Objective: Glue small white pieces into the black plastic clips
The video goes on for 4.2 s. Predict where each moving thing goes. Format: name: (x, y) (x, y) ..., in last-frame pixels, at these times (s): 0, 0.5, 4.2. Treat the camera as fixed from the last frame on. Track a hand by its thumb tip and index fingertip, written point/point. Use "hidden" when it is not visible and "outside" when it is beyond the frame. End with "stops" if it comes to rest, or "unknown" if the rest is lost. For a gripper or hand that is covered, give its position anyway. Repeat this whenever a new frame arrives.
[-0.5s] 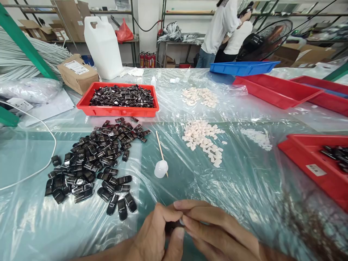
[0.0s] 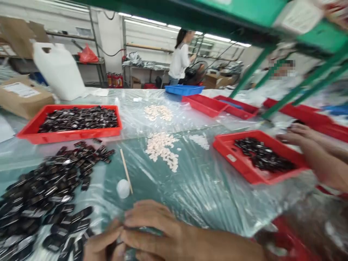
black plastic clip: (97, 221) (67, 193) hidden

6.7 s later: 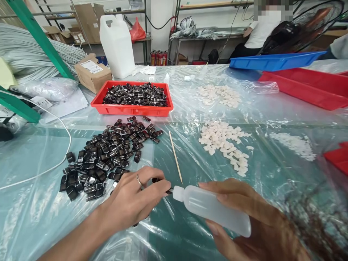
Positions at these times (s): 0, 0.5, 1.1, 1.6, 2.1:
translucent glue bottle: (212, 208) (215, 215) (213, 210) (212, 183) (214, 191)
right hand: (208, 222)/(211, 198) (212, 232)/(218, 205) (207, 221)/(213, 199) (211, 186)/(208, 176) (202, 197)/(214, 183)

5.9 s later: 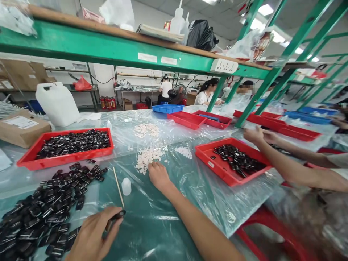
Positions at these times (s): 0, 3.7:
left hand: (119, 224)/(120, 211) (127, 222)/(128, 219)
right hand: (143, 165)/(145, 161) (131, 212)/(133, 215)

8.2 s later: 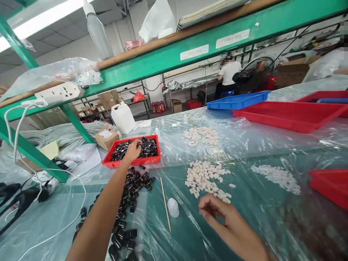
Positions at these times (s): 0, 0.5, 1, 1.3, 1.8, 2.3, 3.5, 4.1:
translucent glue bottle: (173, 207) (173, 207) (173, 207) (173, 207) (173, 207) (173, 207) (173, 207) (174, 226)
black plastic clip: hidden (144, 160) (141, 177) (137, 175) hidden hidden hidden hidden
black plastic clip: hidden hidden hidden hidden hidden (149, 184) (139, 207) (150, 221)
left hand: (145, 144)/(144, 142) (151, 159)/(150, 159) (148, 178)/(149, 177) (146, 169)/(144, 172) (147, 142)/(145, 140) (151, 188)/(150, 182) (141, 211)/(145, 203) (150, 226)/(153, 219)
right hand: (199, 209)/(205, 217) (194, 213)/(204, 221) (194, 213)/(200, 217) (195, 215)/(199, 215) (197, 214)/(199, 214) (195, 215)/(196, 217) (181, 222)/(176, 209) (175, 238)/(169, 213)

